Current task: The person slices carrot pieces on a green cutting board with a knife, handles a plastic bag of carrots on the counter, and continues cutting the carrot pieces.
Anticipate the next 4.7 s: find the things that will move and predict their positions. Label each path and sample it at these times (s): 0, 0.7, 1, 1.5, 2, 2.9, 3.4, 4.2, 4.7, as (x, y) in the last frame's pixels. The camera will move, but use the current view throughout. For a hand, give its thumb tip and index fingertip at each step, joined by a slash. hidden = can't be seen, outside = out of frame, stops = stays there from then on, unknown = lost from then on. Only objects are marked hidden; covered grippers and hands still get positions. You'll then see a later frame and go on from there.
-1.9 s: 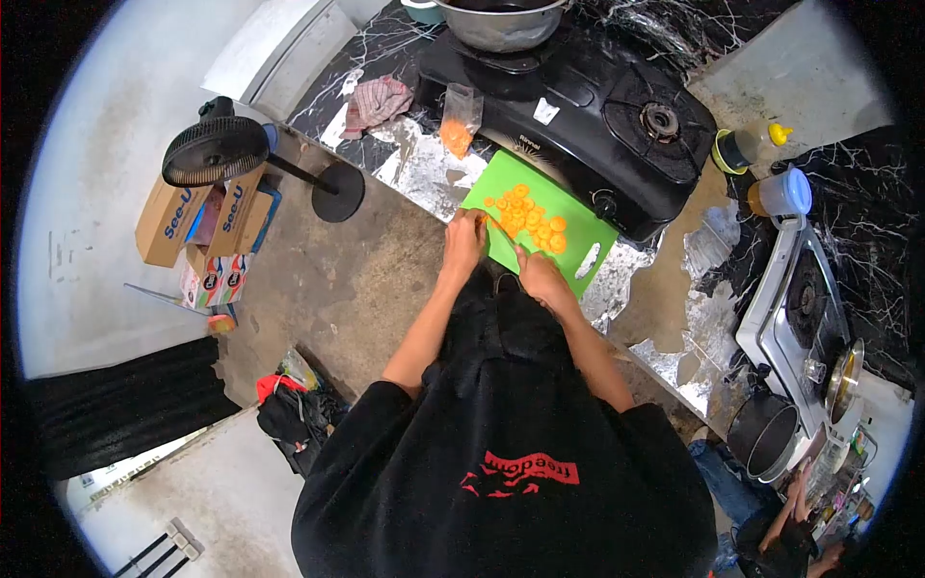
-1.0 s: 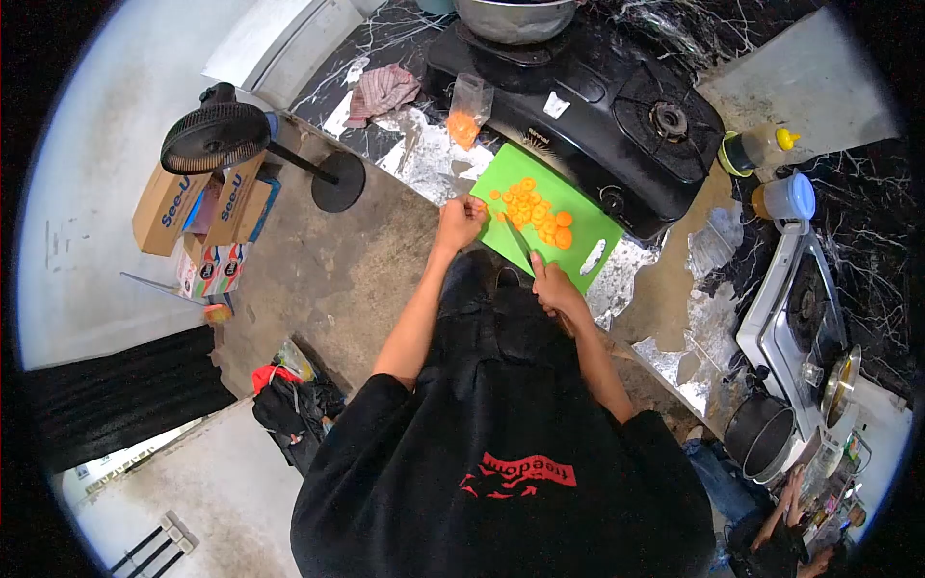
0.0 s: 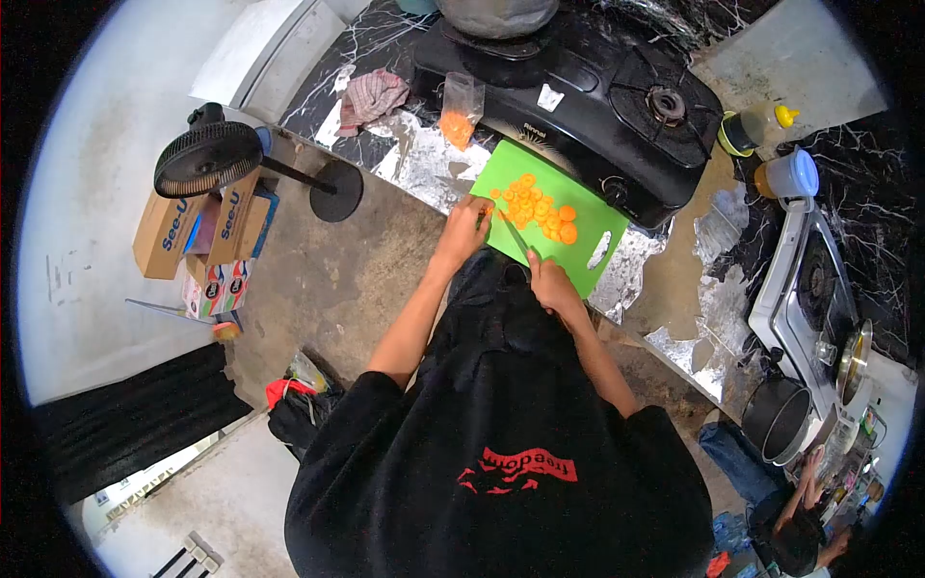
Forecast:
small carrot piece: (488, 212) (488, 212) (490, 215) (492, 214) (497, 215) (458, 100) (464, 67) hidden hidden
left hand: (487, 219)/(490, 205) (487, 216)/(484, 204) (489, 219)/(486, 203) (496, 216)/(490, 202) (496, 216)/(490, 202) (457, 107)/(458, 96) (458, 74)/(465, 58) (453, 72)/(461, 66) (464, 124)/(461, 111)

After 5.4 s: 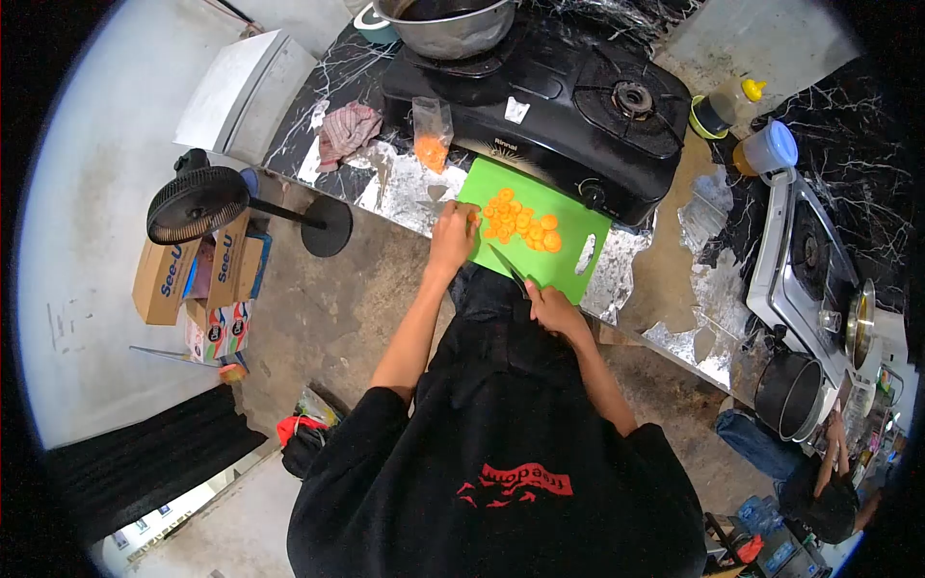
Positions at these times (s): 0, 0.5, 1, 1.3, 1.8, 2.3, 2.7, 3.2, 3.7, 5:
kitchen knife with wooden handle: (522, 280) (528, 280) (515, 273) (514, 269) (512, 263) (504, 273) stops
left hand: (476, 222)/(474, 209) (485, 239)/(479, 229) (476, 241)/(471, 234) (468, 234)/(464, 230) (466, 231)/(464, 224) (471, 235)/(473, 229) stops
right hand: (528, 281)/(538, 312) (533, 281)/(543, 315) (521, 274)/(529, 311) (519, 270)/(532, 307) (516, 267)/(522, 298) (510, 274)/(515, 290) (505, 273)/(512, 277) (509, 271)/(514, 297) (506, 269)/(513, 295) (499, 271)/(512, 289)

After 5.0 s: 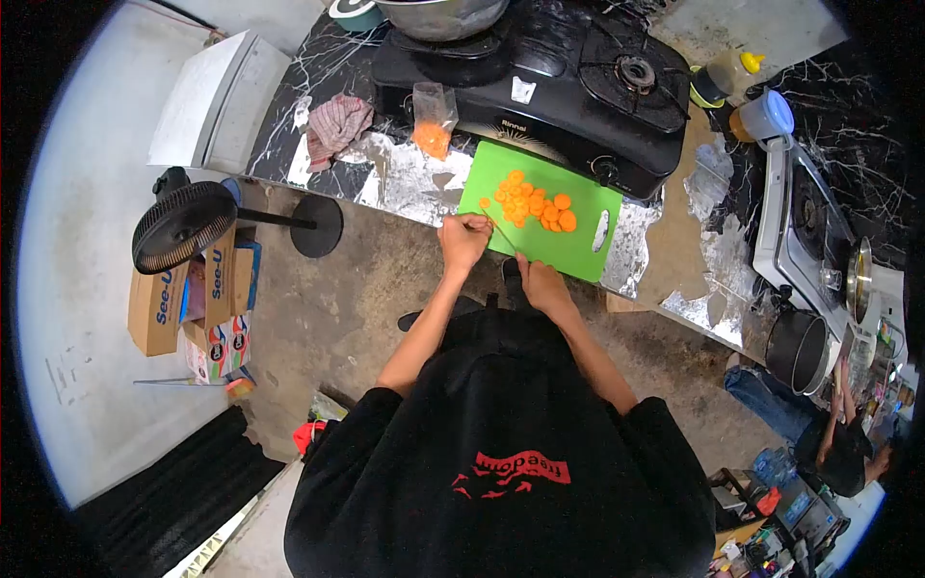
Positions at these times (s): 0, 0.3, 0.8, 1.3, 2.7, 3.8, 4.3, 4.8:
right hand: (518, 256)/(531, 272) (528, 259)/(544, 278) (534, 255)/(547, 274) (533, 256)/(545, 281) (538, 251)/(558, 268) (534, 247)/(552, 270) stops

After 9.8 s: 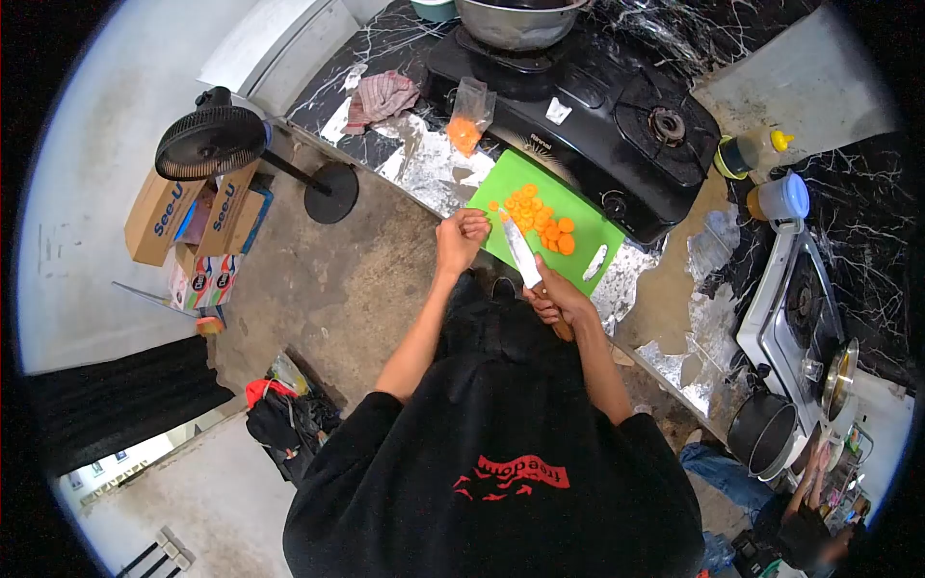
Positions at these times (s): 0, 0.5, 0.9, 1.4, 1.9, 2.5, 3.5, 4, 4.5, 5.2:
kitchen knife with wooden handle: (530, 272) (520, 151) (521, 122) (520, 116) (488, 94) (523, 99) (532, 299) (525, 265) (534, 264) (526, 262)
small carrot piece: (504, 218) (484, 88) (479, 76) (471, 91) hidden hidden hidden hidden hidden hidden
round carrot slice: (493, 205) (493, 205) (493, 205) (493, 205) (493, 205) (493, 205) (493, 205) (494, 214) (499, 234) (499, 224)
left hand: (486, 229)/(482, 215) (487, 232)/(487, 222) (488, 230)/(486, 221) (490, 229)/(486, 222) (489, 229)/(485, 222) (488, 230)/(486, 223) (491, 219)/(493, 195) (495, 217)/(493, 205) (504, 232)/(500, 227) (498, 229)/(499, 212)
right hand: (537, 255)/(535, 295) (527, 130)/(527, 178) (521, 103)/(536, 145) (519, 100)/(546, 134) (491, 89)/(520, 81) (517, 87)/(561, 115) (544, 305)/(526, 339) (531, 266)/(524, 304) (540, 262)/(546, 290) (532, 262)/(532, 298)

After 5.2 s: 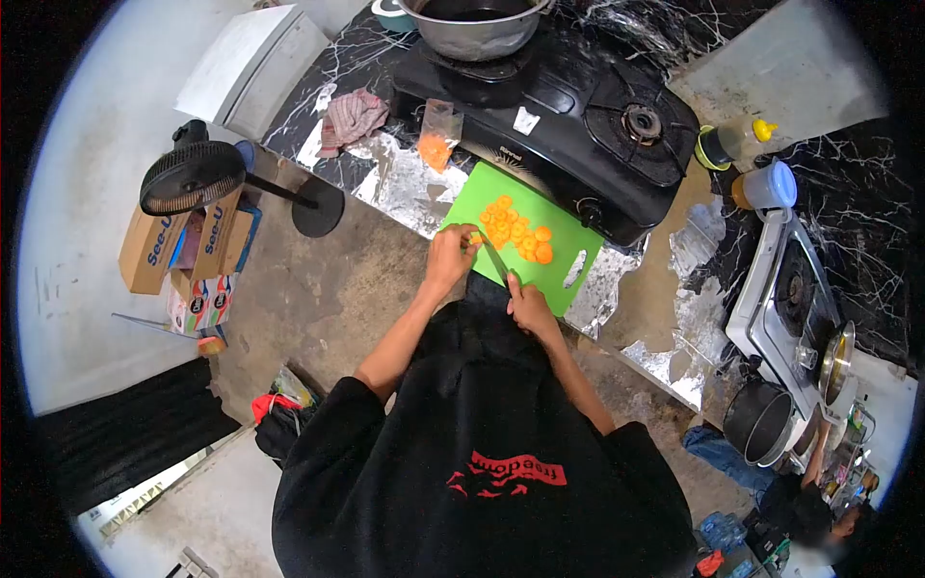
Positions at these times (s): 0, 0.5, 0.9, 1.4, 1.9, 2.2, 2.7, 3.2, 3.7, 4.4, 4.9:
left hand: (475, 244)/(474, 227) (472, 235)/(465, 223) (472, 234)/(465, 226) (467, 227)/(458, 227) (465, 238)/(464, 228) (469, 237)/(465, 230) stops
right hand: (510, 274)/(513, 309) (504, 267)/(513, 286) (508, 268)/(518, 295) (506, 272)/(520, 287) (502, 287)/(516, 289) (501, 287)/(515, 294) (499, 284)/(512, 294) (503, 273)/(509, 297) (502, 266)/(512, 289) (504, 265)/(512, 286) (505, 272)/(512, 297)

